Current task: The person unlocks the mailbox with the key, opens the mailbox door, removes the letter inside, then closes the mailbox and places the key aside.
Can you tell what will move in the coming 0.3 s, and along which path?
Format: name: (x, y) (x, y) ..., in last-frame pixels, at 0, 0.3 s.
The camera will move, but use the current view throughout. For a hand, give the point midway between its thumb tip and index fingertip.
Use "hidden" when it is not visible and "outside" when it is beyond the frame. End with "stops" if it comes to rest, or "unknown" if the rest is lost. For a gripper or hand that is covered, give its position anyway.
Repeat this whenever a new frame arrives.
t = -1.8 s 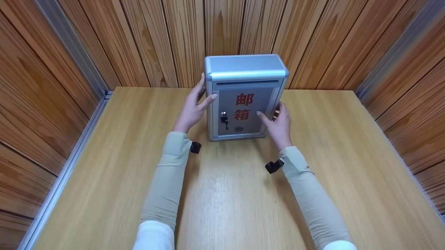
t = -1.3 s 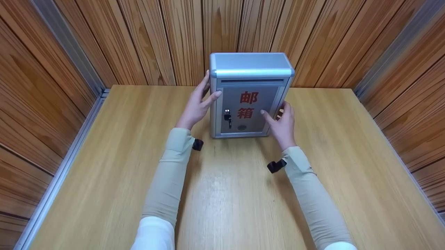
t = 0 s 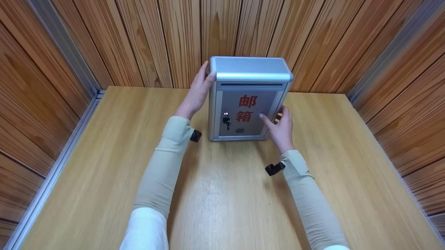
left hand: (213, 67) (222, 58)

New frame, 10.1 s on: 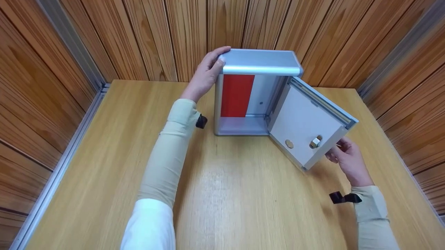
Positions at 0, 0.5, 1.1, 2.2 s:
right hand: (330, 140) (371, 137) (334, 139) (252, 103)

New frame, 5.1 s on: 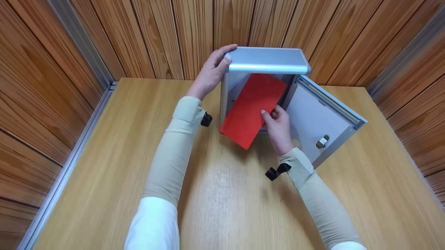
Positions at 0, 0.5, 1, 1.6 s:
red envelope: (253, 110) (250, 132) (250, 148) (246, 155)
right hand: (266, 107) (269, 125) (264, 140) (261, 158)

